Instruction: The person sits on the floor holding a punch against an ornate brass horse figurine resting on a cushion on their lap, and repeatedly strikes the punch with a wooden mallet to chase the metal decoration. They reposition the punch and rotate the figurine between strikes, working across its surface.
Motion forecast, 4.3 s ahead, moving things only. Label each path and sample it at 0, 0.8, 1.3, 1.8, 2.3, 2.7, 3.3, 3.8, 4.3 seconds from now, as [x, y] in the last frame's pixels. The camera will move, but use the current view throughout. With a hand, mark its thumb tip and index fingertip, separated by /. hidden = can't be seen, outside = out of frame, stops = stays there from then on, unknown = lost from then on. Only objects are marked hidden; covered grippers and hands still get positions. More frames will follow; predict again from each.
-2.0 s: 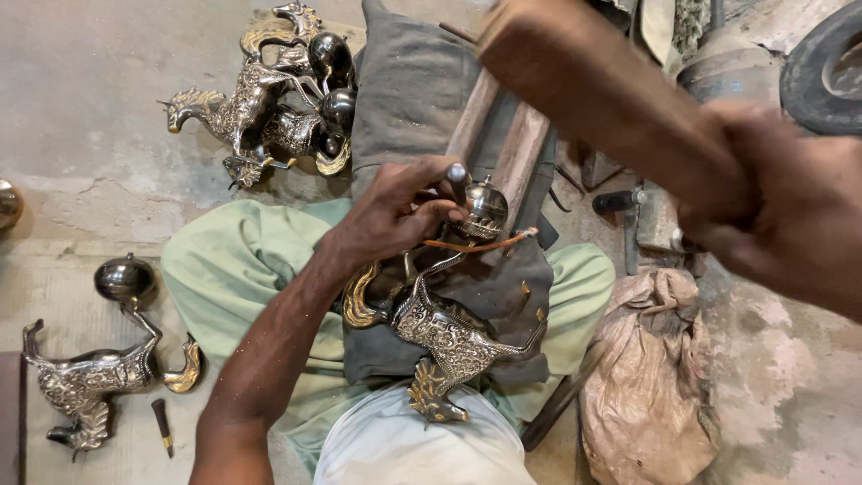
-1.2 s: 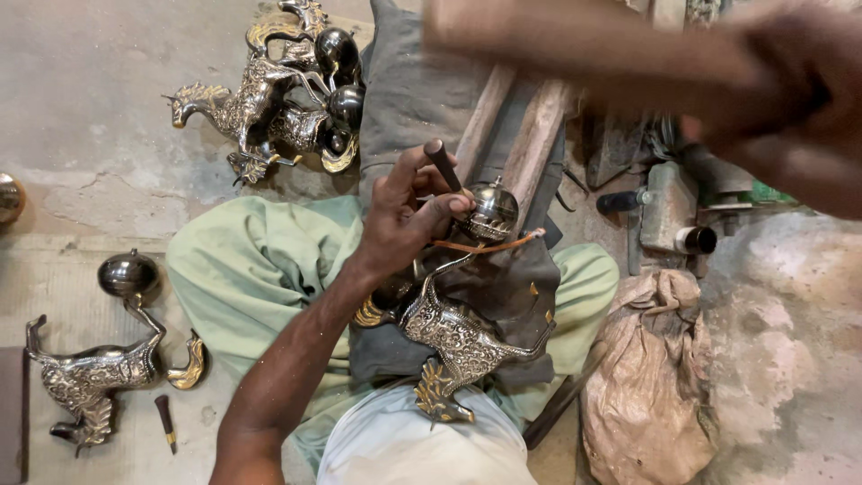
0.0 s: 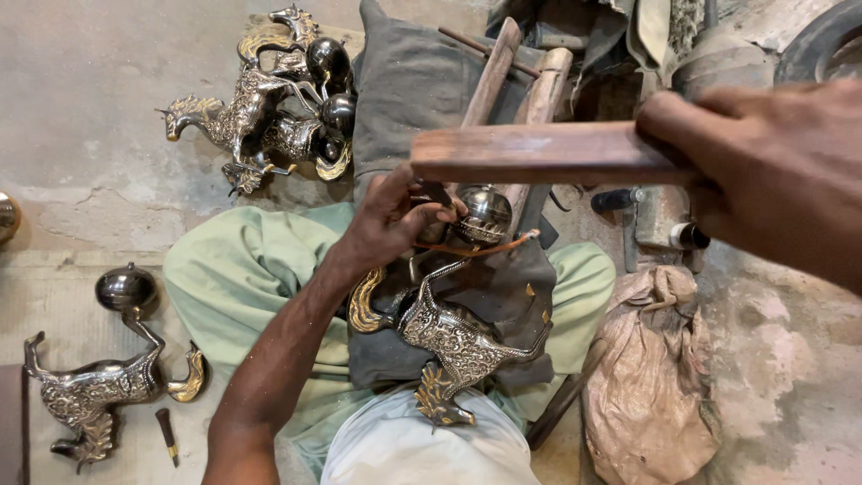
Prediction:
wooden mallet stick: [559, 154] [541, 169] [561, 297] [493, 337] [437, 334] [482, 314] [545, 266] [538, 173] [551, 132]
dark metal punch: [438, 194] [439, 204] [303, 242] [261, 252] [402, 227] [341, 238] [449, 144] stops
ornate brass horse figurine: [454, 337] [454, 337] [448, 335] [412, 338] [386, 336] [415, 347] [391, 338] stops
left hand: [442, 201]/[458, 161] [446, 203]/[461, 181] [330, 240]/[293, 210] [291, 293]/[269, 234] [451, 292]/[420, 205] [395, 281]/[356, 206] [441, 192]/[449, 128] [440, 186]/[464, 123] [438, 190]/[459, 119]
right hand: [684, 171]/[671, 129] [677, 202]/[672, 160] [545, 371]/[547, 316] [484, 368]/[469, 338] [442, 386]/[401, 351] [470, 371]/[461, 363] [529, 303]/[549, 287] [538, 239]/[556, 191] [550, 207]/[562, 164]

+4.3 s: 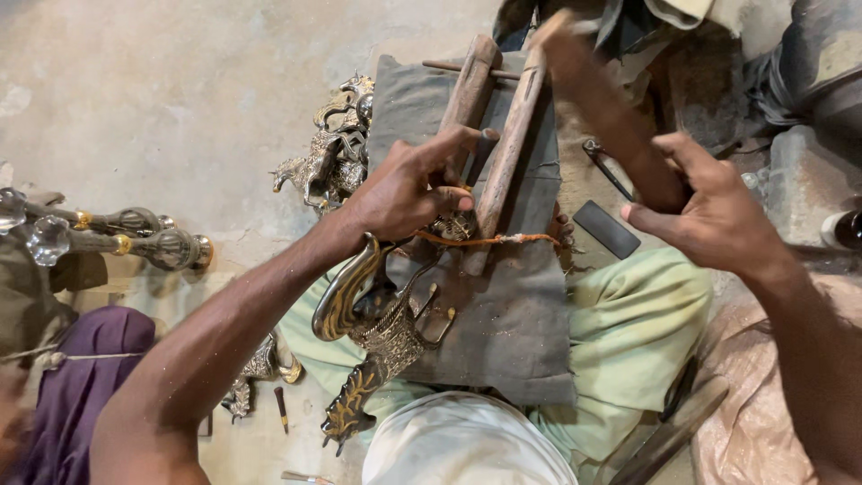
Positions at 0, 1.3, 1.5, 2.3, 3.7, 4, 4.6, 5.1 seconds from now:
wooden mallet stick: [614, 124] [633, 105] [640, 100] [584, 161] [639, 159] [627, 164] [600, 182] [590, 108]
dark metal punch: [478, 159] [479, 160] [480, 161] [483, 166] [491, 176] [492, 178] [463, 147] [465, 149]
left hand: [474, 204]/[487, 133] [474, 201]/[486, 136] [473, 203]/[488, 135] [470, 204]/[491, 141] [469, 206]/[502, 151] [470, 205]/[504, 153] [461, 189]/[474, 138] [465, 192]/[465, 138]
right hand: [625, 209]/[638, 157] [629, 205]/[646, 156] [629, 195]/[645, 150] [624, 223]/[618, 176] [611, 235]/[639, 202] [608, 247]/[634, 203] [605, 243]/[625, 191] [619, 179]/[620, 122]

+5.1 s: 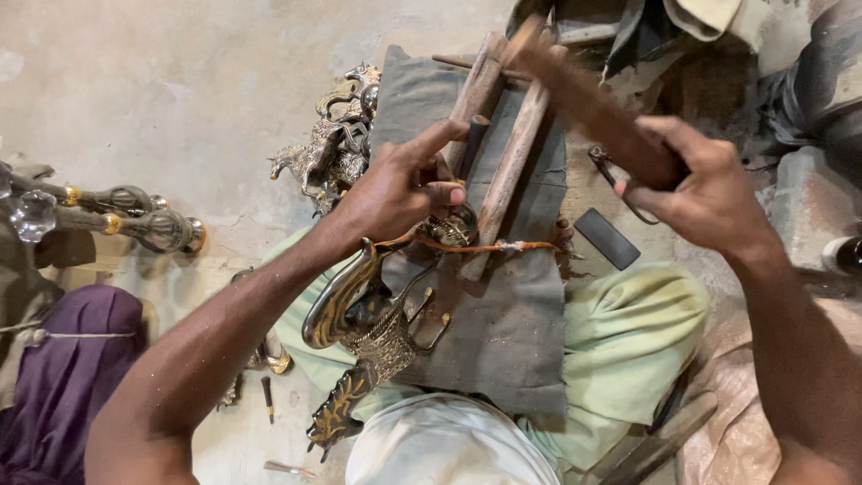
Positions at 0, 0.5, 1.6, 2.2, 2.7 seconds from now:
wooden mallet stick: [599, 115] [601, 94] [593, 104] [572, 134] [582, 137]
right hand: [623, 189]/[628, 131] [628, 173]/[635, 120] [633, 180]/[625, 134] [641, 181]/[625, 139] [636, 195]/[632, 148]

